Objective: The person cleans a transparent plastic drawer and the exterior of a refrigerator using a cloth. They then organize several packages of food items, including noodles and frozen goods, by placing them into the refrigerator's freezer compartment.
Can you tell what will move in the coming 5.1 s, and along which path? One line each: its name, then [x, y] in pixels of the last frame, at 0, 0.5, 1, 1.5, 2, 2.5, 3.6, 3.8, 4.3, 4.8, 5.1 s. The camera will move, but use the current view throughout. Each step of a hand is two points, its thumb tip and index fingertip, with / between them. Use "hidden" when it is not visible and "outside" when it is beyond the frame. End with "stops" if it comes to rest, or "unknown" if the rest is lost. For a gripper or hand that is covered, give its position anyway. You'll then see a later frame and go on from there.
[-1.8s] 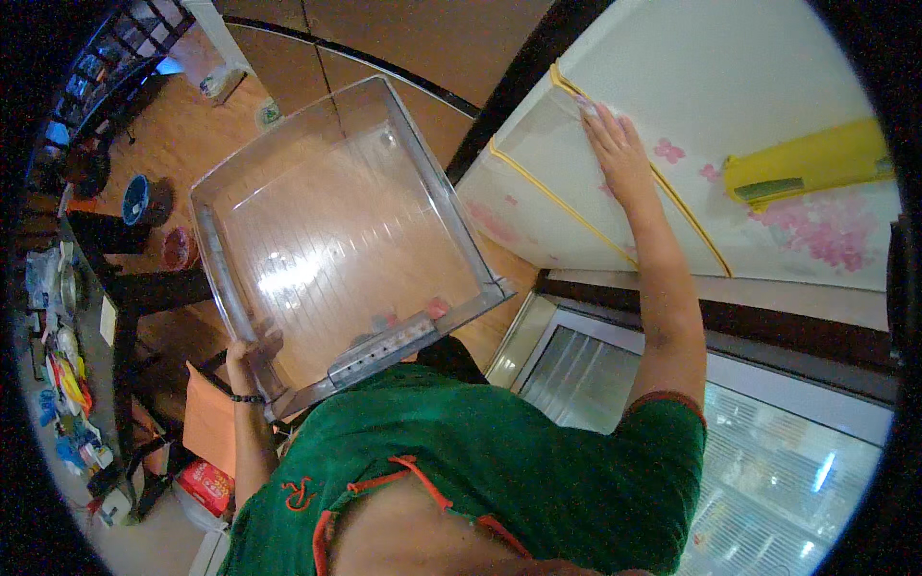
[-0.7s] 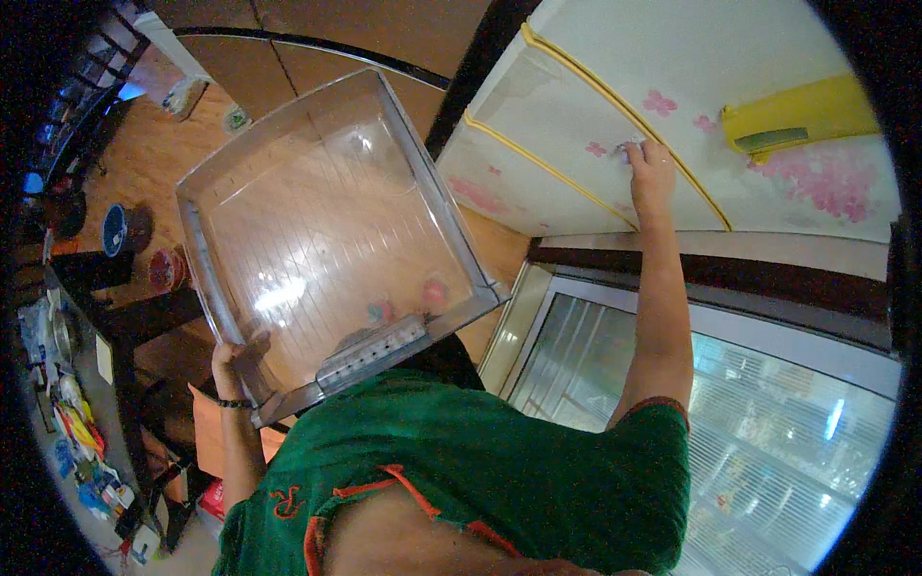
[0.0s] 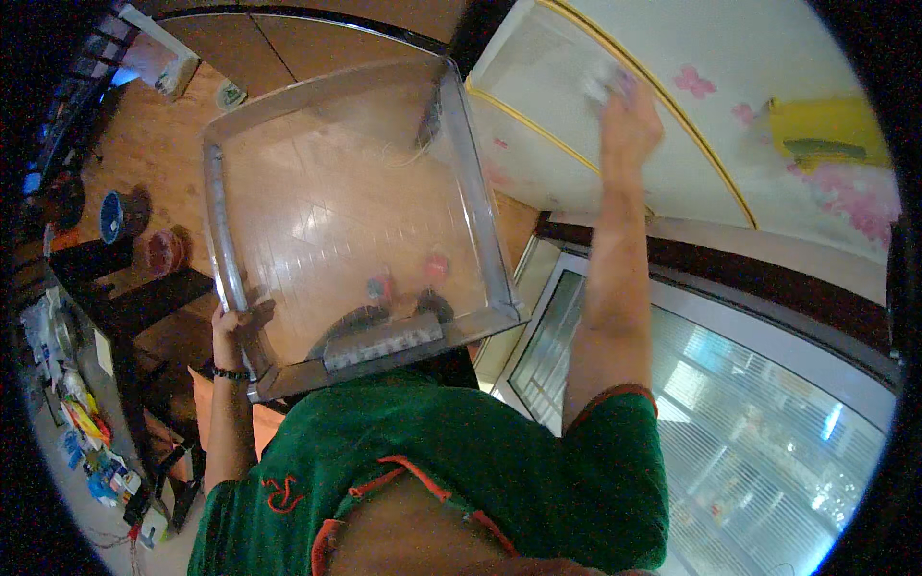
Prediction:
transparent plastic drawer: [353, 228] [344, 235] [345, 231] [347, 232] [355, 231] [355, 226] [315, 244] [318, 247] [388, 257] [393, 269] [395, 263]
white and lilac cloth: [605, 84] [589, 113] [581, 56] [671, 179] [706, 196] [569, 156] [517, 301] [497, 350] [624, 436] [589, 319] [637, 182]
white fridge door with yellow trim: [591, 122] [591, 122] [591, 122] [591, 122] [591, 122] [591, 122] [640, 179] [642, 280] [651, 331] [683, 313] [683, 313]
left hand: [239, 316]/[249, 289] [242, 321]/[249, 296] [243, 312]/[253, 294] [245, 315]/[252, 296] [237, 307]/[245, 281] [238, 302]/[242, 274] [233, 350]/[237, 329] [226, 354]/[235, 341] [255, 318]/[267, 273] [273, 311]/[283, 281] [279, 321]/[286, 290]
right hand: [618, 89]/[628, 80] [593, 113]/[599, 104] [565, 62]/[568, 53] [677, 179]/[679, 168] [687, 180]/[694, 174] [566, 143]/[571, 137] [493, 117]/[499, 93] [514, 346]/[518, 326] [618, 440]/[646, 421] [599, 317]/[609, 310] [627, 198]/[636, 192]

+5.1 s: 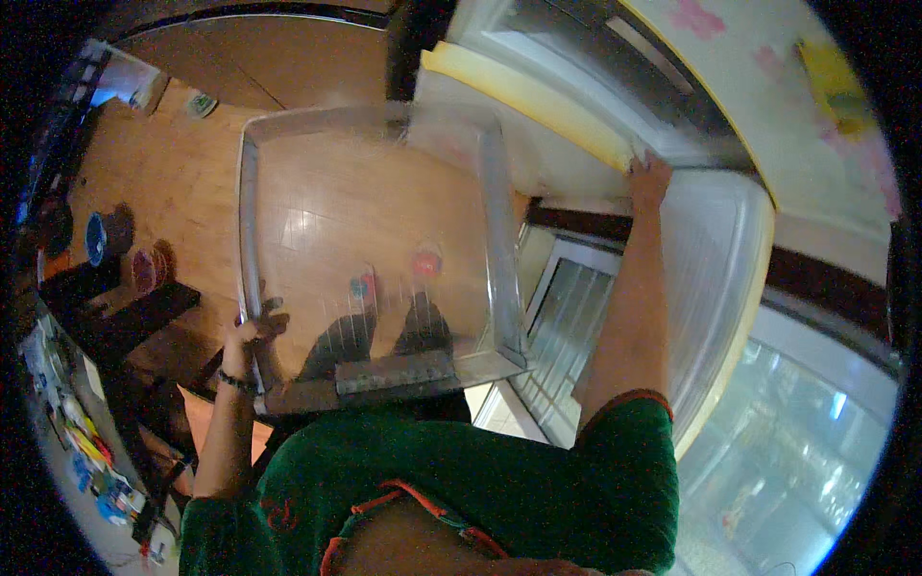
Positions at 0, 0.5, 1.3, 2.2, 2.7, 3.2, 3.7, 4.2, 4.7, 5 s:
transparent plastic drawer: [380, 252] [341, 243] [337, 255] [341, 249] [351, 241] [354, 242] [390, 234] [491, 191] [534, 167] [538, 161]
white and lilac cloth: [638, 156] [554, 103] [635, 106] [554, 34] [528, 19] [458, 77] [580, 306] [524, 378] [549, 345] [551, 338]
left hand: [256, 323]/[264, 289] [250, 343]/[246, 309] [253, 354]/[256, 324] [261, 351]/[261, 323] [268, 347]/[265, 316] [259, 340]/[260, 302] [256, 321]/[267, 274] [336, 220]/[352, 189] [399, 154]/[410, 152] [408, 144]/[414, 142]
right hand: [628, 172]/[637, 166] [547, 114]/[557, 98] [634, 110]/[639, 102] [560, 40]/[573, 32] outside [481, 66]/[467, 51] [590, 285]/[589, 282] [569, 347]/[545, 308] [590, 320]/[567, 291] [599, 320]/[570, 287]

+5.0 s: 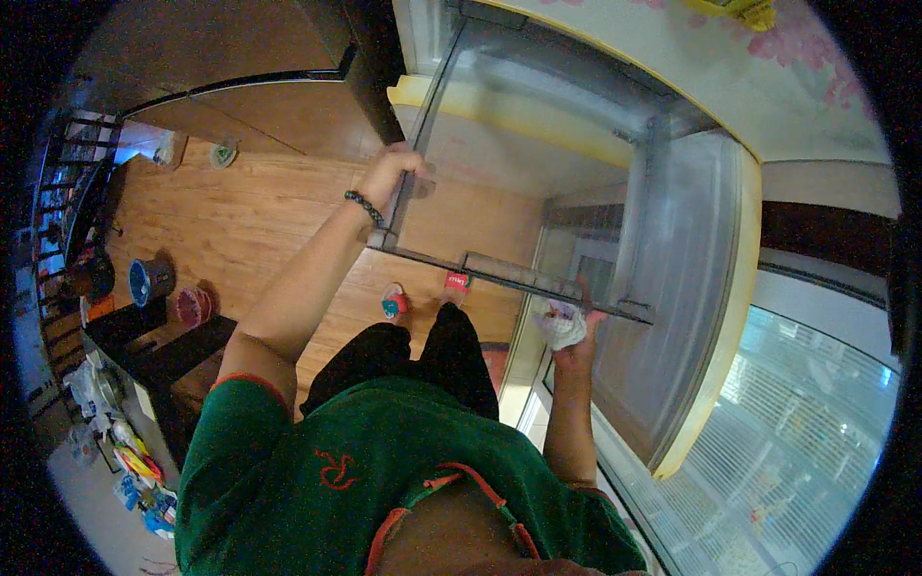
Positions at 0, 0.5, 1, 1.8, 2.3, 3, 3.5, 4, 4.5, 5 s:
transparent plastic drawer: [530, 167] [534, 161] [528, 154] [534, 123] [533, 124] [536, 111] [527, 90] [521, 102] [506, 88] [495, 97]
white and lilac cloth: [563, 325] [561, 304] [558, 293] [573, 233] [565, 234] [572, 199] [575, 171] [565, 204] [579, 103] [523, 126]
left hand: [418, 166]/[425, 163] [412, 151]/[415, 147] [424, 148]/[431, 144] [442, 99]/[443, 103] [435, 91]/[435, 97] [452, 82]/[442, 85] [444, 67]/[441, 76] [432, 97]/[435, 100] stops
right hand: [605, 306]/[579, 278] [606, 293]/[578, 261] [600, 275]/[579, 247] [611, 227]/[576, 214] [620, 224]/[577, 209] [615, 179]/[586, 173] [608, 154]/[587, 146] [604, 185]/[578, 177] [583, 110]/[592, 98] [535, 120]/[531, 101]

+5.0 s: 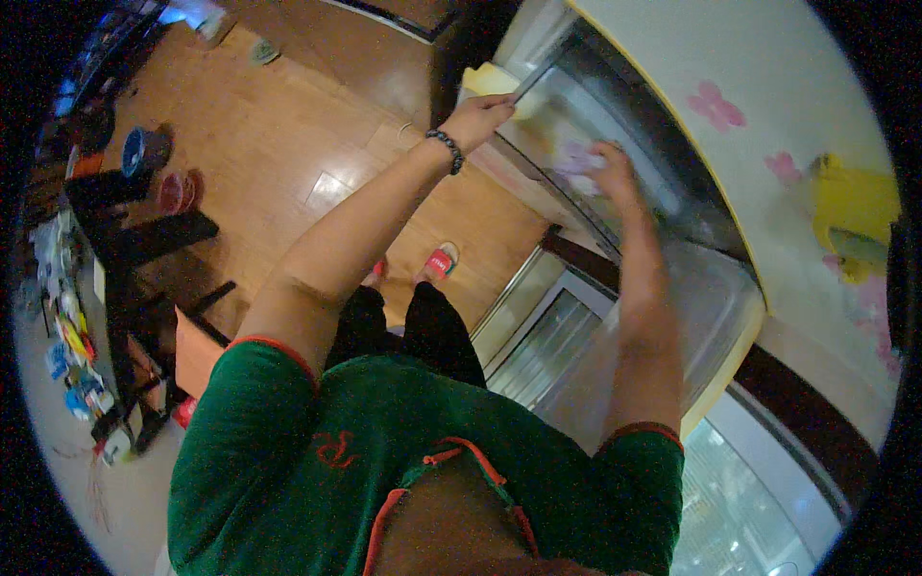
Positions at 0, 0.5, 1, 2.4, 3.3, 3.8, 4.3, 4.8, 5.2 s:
transparent plastic drawer: [594, 158] [568, 168] [464, 208] hidden hidden hidden hidden hidden hidden
white and lilac cloth: [578, 163] [605, 158] [266, 208] [74, 268] [89, 340] [71, 301] [82, 349] [65, 314] [60, 320]
left hand: [513, 106]/[509, 103] [515, 94]/[508, 90] [279, 285]/[285, 276] [107, 324]/[110, 321] [120, 353]/[121, 351] [121, 319]/[124, 316] [96, 349]/[99, 346] [81, 344]/[83, 340] [83, 346]/[85, 345]
right hand: [591, 163]/[596, 143] [619, 158]/[635, 141] [353, 184]/[359, 151] [94, 241]/[90, 239] [112, 321]/[113, 326] [88, 268]/[86, 274] [104, 334]/[99, 337] [87, 294]/[81, 297] [83, 301]/[77, 298]

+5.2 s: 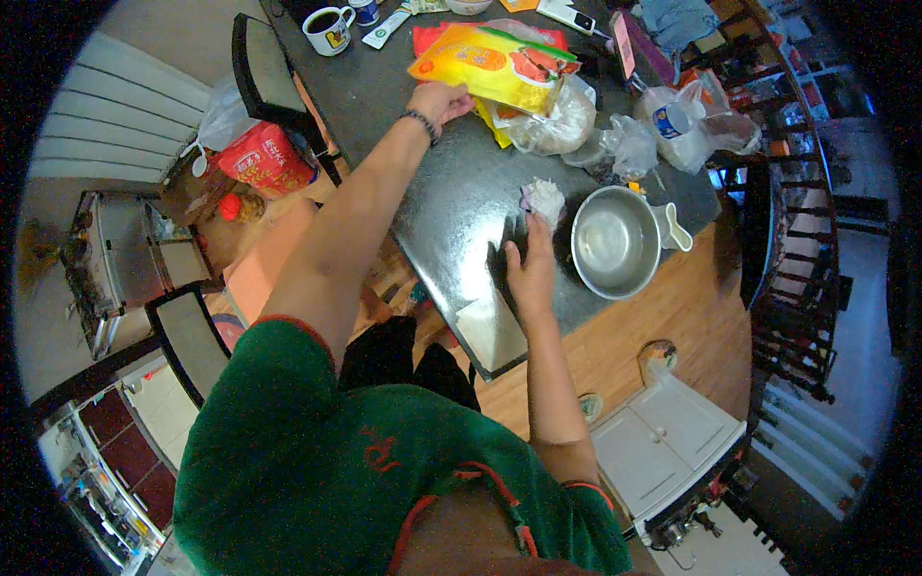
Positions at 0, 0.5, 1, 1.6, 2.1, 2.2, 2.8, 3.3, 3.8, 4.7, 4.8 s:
large yellow-orange food packet: [493, 68] [416, 189] [427, 192] [439, 253] stops
green and silver food packet: [547, 52] [547, 52] [509, 68] [504, 124] [490, 159] [488, 172] [507, 204] [426, 213] [436, 203] [447, 212] [449, 213]
small yellow packet with white border: hidden [494, 111] [494, 111] [494, 111] [494, 111] [494, 111] [494, 111] [494, 111] [517, 171] [518, 201] [518, 201]
knotted plastic bag of white food: [555, 118] [555, 118] [555, 118] [555, 118] [555, 118] [555, 118] [555, 118] [555, 118] [555, 118] [555, 118] [538, 103]
left hand: [462, 90]/[462, 86] [374, 177]/[393, 169] [422, 162]/[415, 148] [465, 97]/[471, 94] [436, 129]/[453, 118] [445, 139]/[459, 129] [473, 220]/[477, 183] [411, 196]/[394, 185] [419, 187]/[397, 171] [430, 215]/[418, 191] [431, 214]/[418, 192]
right hand: [513, 244]/[534, 216] [486, 237]/[477, 238] [539, 105]/[555, 112] [508, 173]/[520, 182] [533, 208]/[553, 189] [549, 210]/[578, 183] [505, 241]/[516, 224] [492, 203]/[507, 197] [542, 198]/[549, 196] [514, 141]/[528, 109] [523, 138]/[533, 109]

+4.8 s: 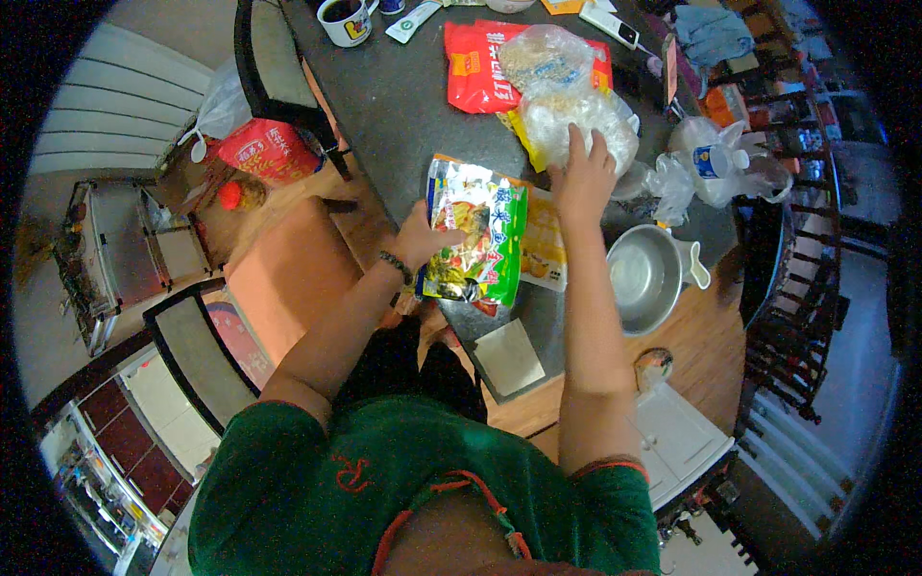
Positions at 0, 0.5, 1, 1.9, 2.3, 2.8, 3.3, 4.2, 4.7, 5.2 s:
green and silver food packet: [474, 233] [492, 213] stops
knotted plastic bag of white food: [581, 130] [612, 141] [505, 228] [463, 235] [479, 300] [537, 488] [476, 574] outside outside outside
clear bag of grains with blue print: [547, 60] [547, 60] [547, 60] [576, 55] [610, 77] [625, 423] [523, 569] outside outside outside
left hand: [457, 235]/[442, 207] [494, 208]/[473, 154] [493, 232]/[494, 188] [579, 11]/[578, 9] outside [659, 363]/[664, 388] [556, 562]/[552, 572] outside outside outside
right hand: [561, 167]/[576, 138] [658, 159]/[661, 133] [556, 245]/[560, 211] [477, 277]/[490, 243] [518, 343]/[544, 306] [539, 513]/[598, 489] outside/[516, 567] outside outside outside

